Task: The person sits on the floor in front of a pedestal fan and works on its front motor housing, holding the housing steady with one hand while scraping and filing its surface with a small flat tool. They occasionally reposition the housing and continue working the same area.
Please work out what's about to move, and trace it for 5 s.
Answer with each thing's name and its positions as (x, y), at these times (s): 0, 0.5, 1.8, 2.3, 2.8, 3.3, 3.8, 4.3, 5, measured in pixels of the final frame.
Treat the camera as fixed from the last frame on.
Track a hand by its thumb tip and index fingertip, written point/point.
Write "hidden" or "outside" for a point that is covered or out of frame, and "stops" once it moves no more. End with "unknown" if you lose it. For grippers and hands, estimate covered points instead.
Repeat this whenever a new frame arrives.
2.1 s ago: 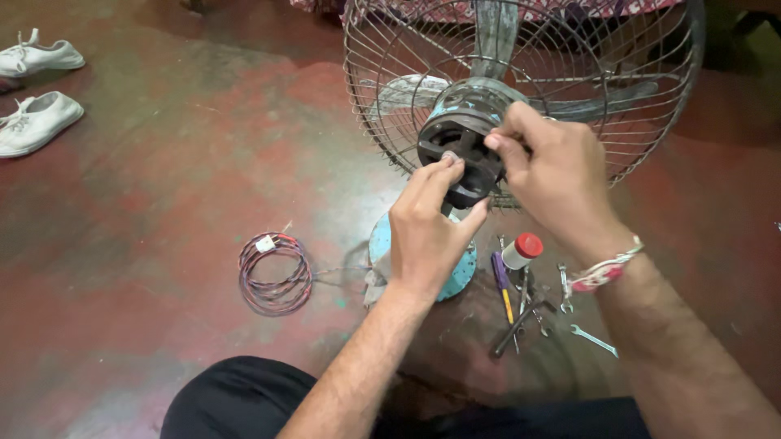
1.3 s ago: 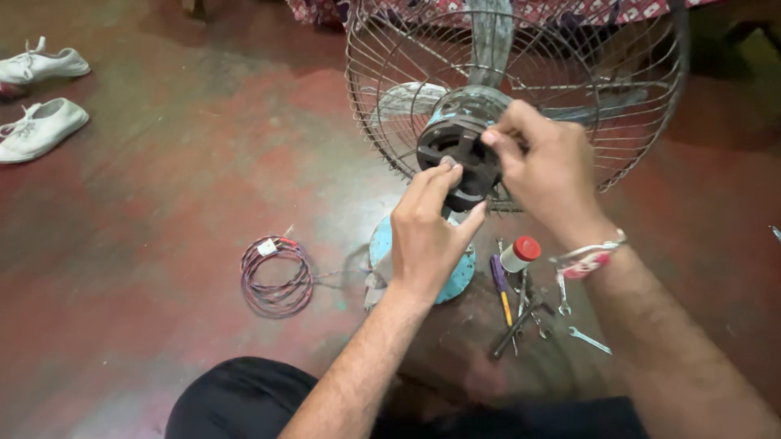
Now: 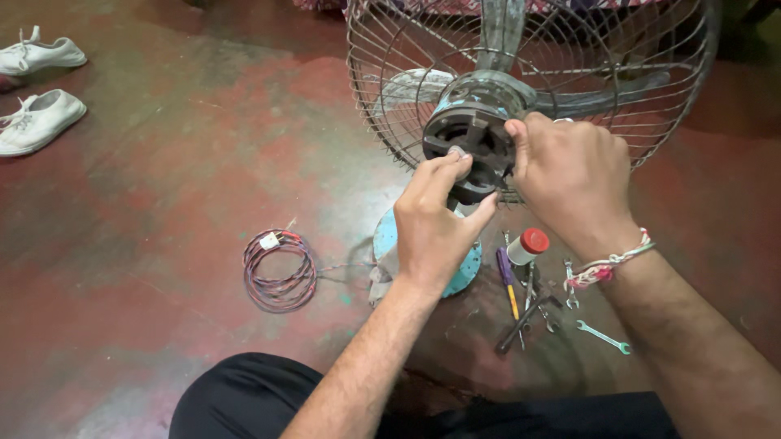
small flat scraping tool: hidden hidden hidden (512, 132) (507, 137) (495, 130) (493, 129) (507, 128) (507, 134)
right hand: (512, 126)/(534, 147) (488, 131)/(512, 149) (507, 136)/(527, 155) (532, 136)/(528, 129) (538, 152)/(516, 132) (522, 142)/(495, 126) (524, 139)/(494, 124) (541, 134)/(508, 121) (529, 140)/(504, 124)

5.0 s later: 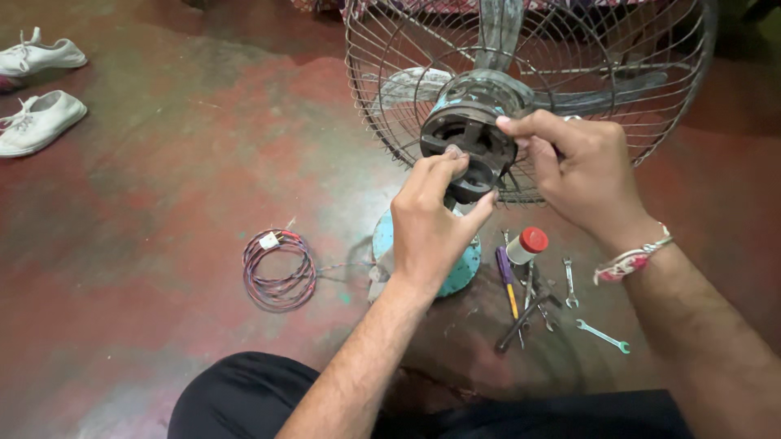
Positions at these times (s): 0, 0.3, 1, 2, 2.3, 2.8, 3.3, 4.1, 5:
small flat scraping tool: (509, 132) (489, 129) (493, 128) (520, 138) (503, 128) (516, 139) (488, 138) (488, 139) (509, 135)
right hand: (531, 138)/(506, 122) (510, 134)/(489, 121) (517, 132)/(493, 114) (539, 142)/(519, 129) (533, 138)/(501, 122) (539, 145)/(514, 127) (518, 158)/(490, 131) (521, 153)/(486, 133) (529, 140)/(510, 124)

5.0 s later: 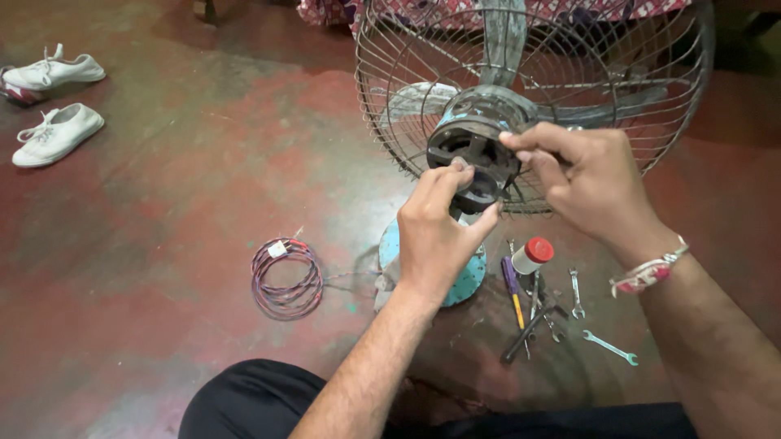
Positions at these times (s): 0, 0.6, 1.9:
small flat scraping tool: (512, 146) (520, 152) (533, 158)
right hand: (533, 152)/(514, 136) (538, 156)/(519, 142) (546, 161)/(531, 146)

